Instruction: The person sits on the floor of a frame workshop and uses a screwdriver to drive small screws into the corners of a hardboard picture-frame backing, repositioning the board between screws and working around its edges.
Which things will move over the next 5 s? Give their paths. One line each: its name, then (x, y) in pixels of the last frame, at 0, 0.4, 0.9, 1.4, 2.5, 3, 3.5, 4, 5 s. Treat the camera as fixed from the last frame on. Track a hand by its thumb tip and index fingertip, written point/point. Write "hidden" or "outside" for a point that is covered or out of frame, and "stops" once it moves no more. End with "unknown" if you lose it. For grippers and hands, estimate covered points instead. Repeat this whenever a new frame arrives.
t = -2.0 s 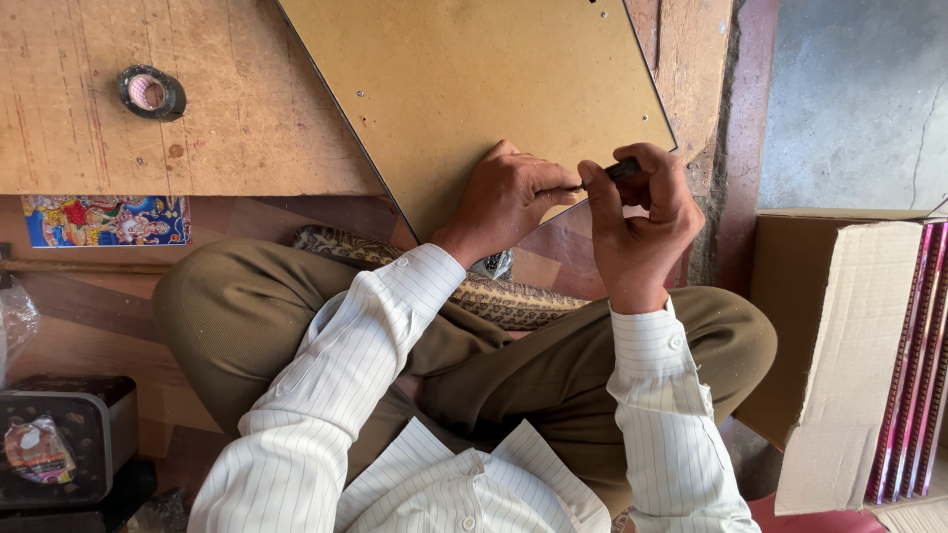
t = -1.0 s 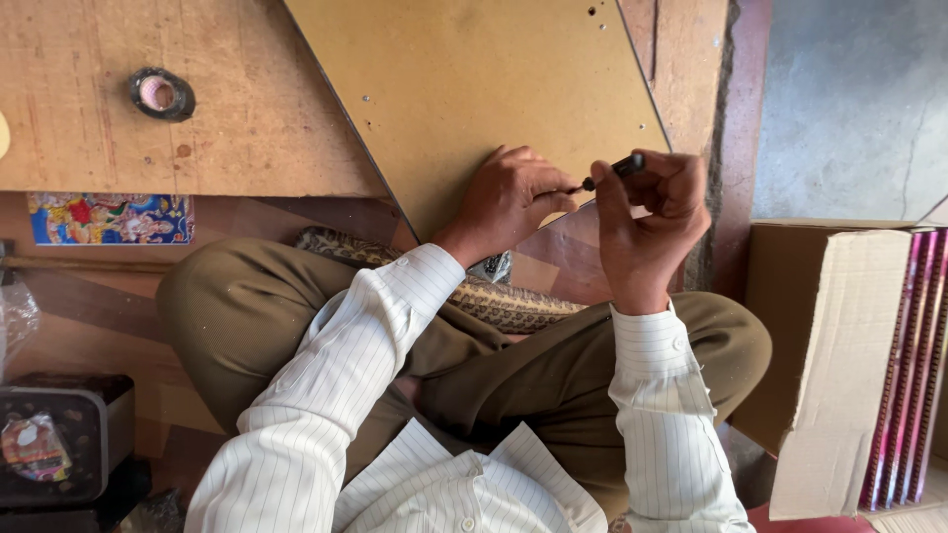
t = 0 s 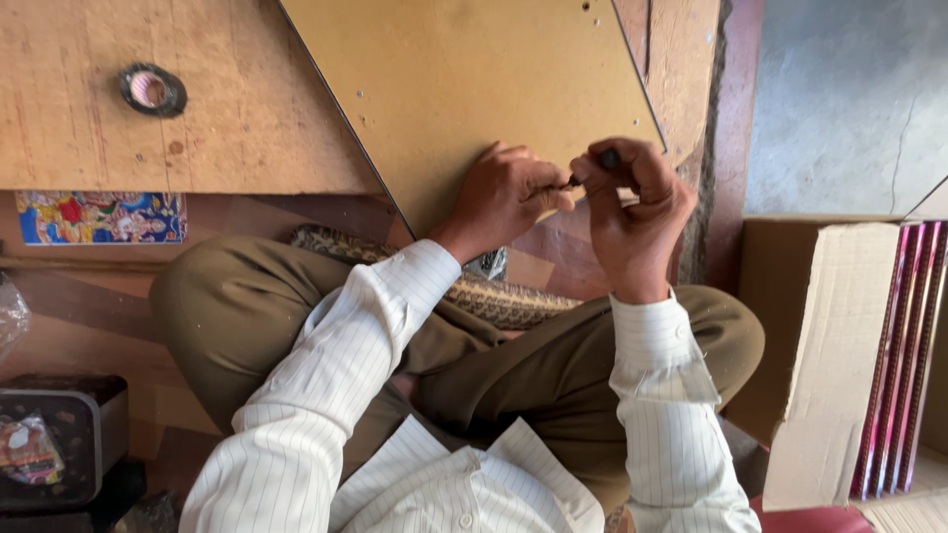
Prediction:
black-handled screwdriver: (588, 172) (585, 180) (596, 173) (595, 183) (590, 179) (591, 183) (587, 171) (594, 176) (668, 175)
left hand: (573, 203)/(560, 190) (570, 198)/(559, 194) (570, 199)/(562, 195) (565, 182)/(569, 168) (567, 201)/(564, 192) (570, 201)/(562, 194) (568, 197)/(571, 186) (579, 200)/(541, 187) (547, 196)/(551, 200)
right hand: (583, 159)/(598, 150) (591, 174)/(593, 149) (589, 164)/(611, 144) (586, 170)/(622, 178) (592, 168)/(607, 160) (589, 181)/(609, 155) (571, 167)/(590, 147) (570, 173)/(609, 121) (681, 162)/(712, 120)

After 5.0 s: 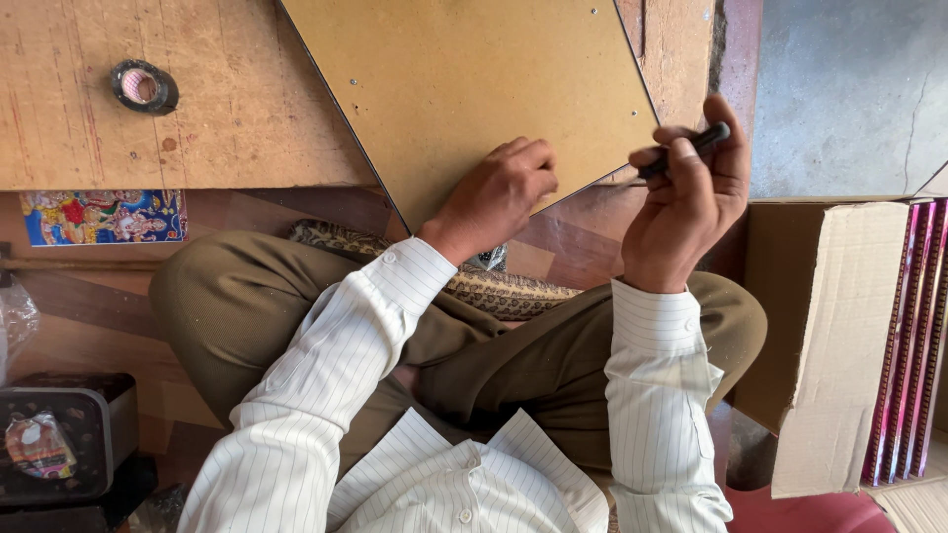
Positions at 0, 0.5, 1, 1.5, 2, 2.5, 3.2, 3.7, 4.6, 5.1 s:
hardboard-backed picture frame: (468, 77) (468, 77) (468, 77) (482, 55) (501, 55) (178, 422) outside outside (109, 495) (226, 366)
black-handled screwdriver: (667, 160) (633, 176) (609, 210) (566, 199) (528, 224) (545, 309) (583, 502) (566, 459) (544, 427) (543, 397)
left hand: (544, 185)/(547, 189) (550, 171)/(547, 168) (457, 153)/(453, 155) outside/(346, 21) outside unknown
right hand: (680, 145)/(710, 101) (666, 138)/(670, 122) (624, 158)/(631, 152) (534, 177)/(540, 197) (515, 206)/(512, 208) (568, 489)/(566, 388) (546, 531)/(517, 475) (536, 480)/(500, 435) (516, 443)/(484, 413) (518, 405)/(490, 371)

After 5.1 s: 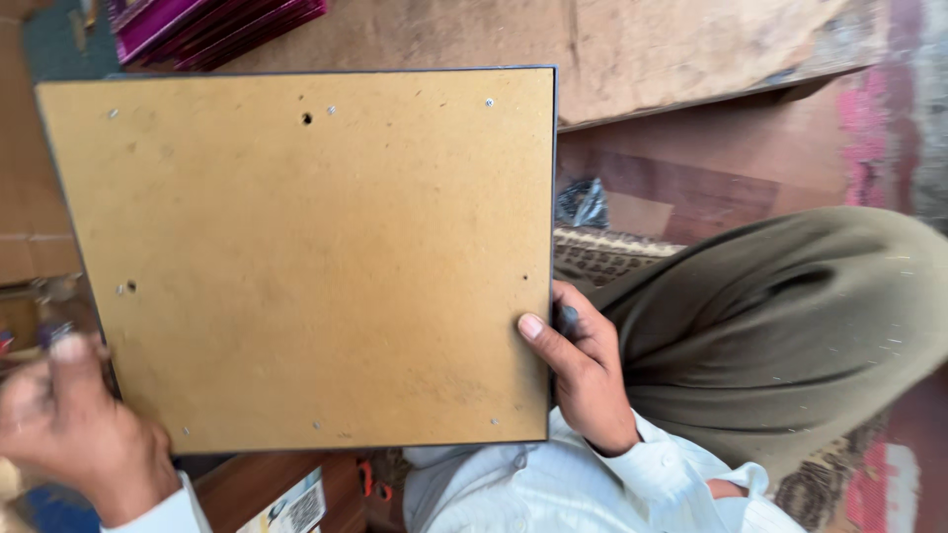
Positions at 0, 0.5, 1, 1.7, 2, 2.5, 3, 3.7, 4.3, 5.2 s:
hardboard-backed picture frame: (318, 259) (496, 53) (493, 41) (488, 24) stops
black-handled screwdriver: (566, 318) (629, 198) (664, 188) (629, 167) (607, 155) (612, 117) (631, 144) (646, 101) stops
left hand: (85, 354)/(100, 361) outside unknown
right hand: (527, 317)/(516, 289) (599, 173)/(609, 147) (639, 158)/(635, 160) (630, 182)/(649, 163) (605, 178)/(607, 137) (616, 155)/(609, 117) (624, 154)/(632, 116) (665, 157)/(650, 110) (653, 149)/(643, 104) (662, 161)/(645, 110)

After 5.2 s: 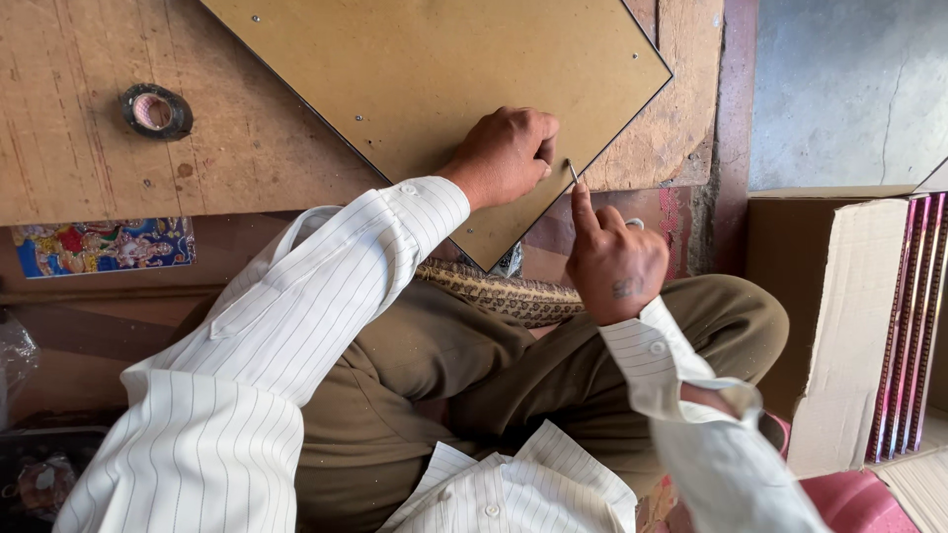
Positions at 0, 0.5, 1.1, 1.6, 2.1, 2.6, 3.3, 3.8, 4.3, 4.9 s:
black-handled screwdriver: (578, 182) (611, 239) (574, 217) (573, 193) (571, 192) (569, 199) (568, 182) (616, 224) (554, 190) (586, 178)
left hand: (539, 166)/(536, 160) (544, 168)/(540, 160) (546, 173)/(534, 162) (545, 173)/(534, 162) (546, 168)/(537, 157) (548, 171)/(537, 160) (547, 172)/(535, 160) (550, 168)/(534, 158) (542, 150)/(530, 153) (532, 145)/(540, 145)
right hand: (590, 231)/(580, 190) (607, 235)/(607, 205) (583, 225)/(577, 195) (570, 221)/(572, 185) (577, 213)/(577, 179) (570, 214)/(569, 188) (583, 214)/(582, 185) (624, 214)/(610, 202) (564, 233)/(568, 188) (576, 234)/(578, 195)

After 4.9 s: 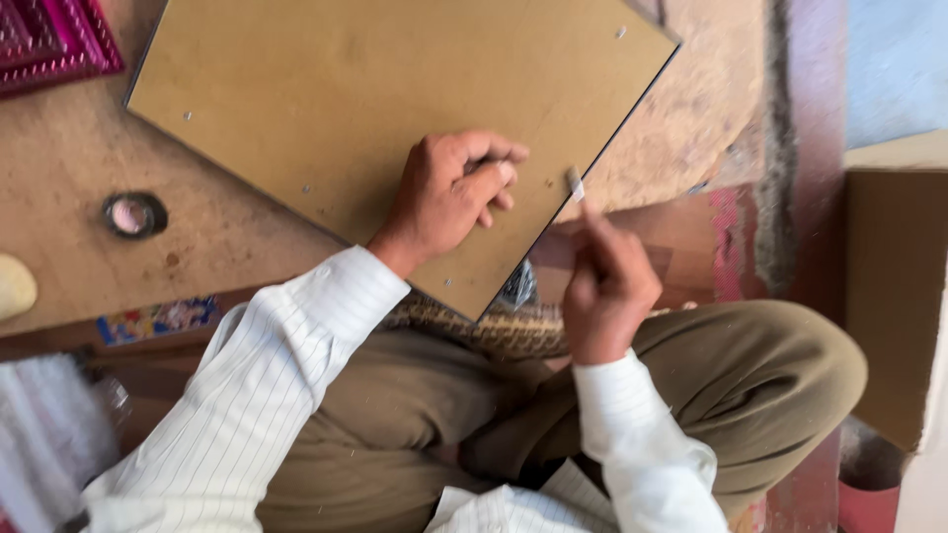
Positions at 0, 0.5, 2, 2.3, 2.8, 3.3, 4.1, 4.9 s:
black-handled screwdriver: (579, 192) (552, 208) (557, 214) (556, 215) (596, 260) (632, 331) (603, 210) (607, 198)
left hand: (505, 167)/(519, 161) (513, 163)/(516, 165) (525, 187)/(518, 181) (526, 185)/(519, 181) (514, 180)/(518, 172) (525, 231)/(526, 227) (517, 205)/(517, 186) (523, 201)/(522, 182)
right hand: (578, 258)/(566, 218) (572, 251)/(573, 214) (561, 243)/(558, 211) (559, 238)/(558, 207) (613, 256)/(596, 249) (577, 323)/(582, 305) (569, 202)/(575, 192) (569, 193)/(574, 178)

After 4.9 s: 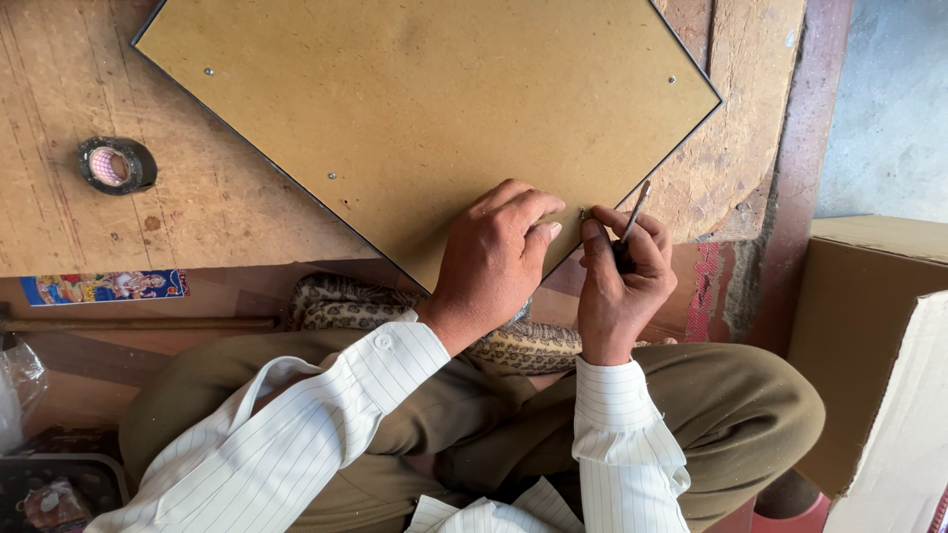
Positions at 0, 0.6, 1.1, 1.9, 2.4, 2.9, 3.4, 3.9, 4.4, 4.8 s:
black-handled screwdriver: (627, 237) (625, 230) (624, 226) (635, 215) (638, 219) (646, 209) (644, 209) (670, 270) (692, 265) (678, 261)
left hand: (552, 227)/(555, 208) (558, 220)/(561, 212) (569, 207)/(559, 211) (566, 200)/(557, 208) (568, 196)/(557, 205) (572, 193)/(558, 194) (573, 192)/(559, 196) (575, 192)/(564, 192) (577, 199)/(580, 205) (571, 199)/(582, 205)
right hand: (591, 225)/(597, 212) (589, 219)/(595, 213) (590, 216)/(593, 212) (589, 210)/(590, 205) (592, 209)/(593, 204) (594, 198)/(608, 207) (596, 204)/(603, 206) (642, 279)/(679, 239) (706, 286)/(749, 252) (684, 265)/(751, 240)

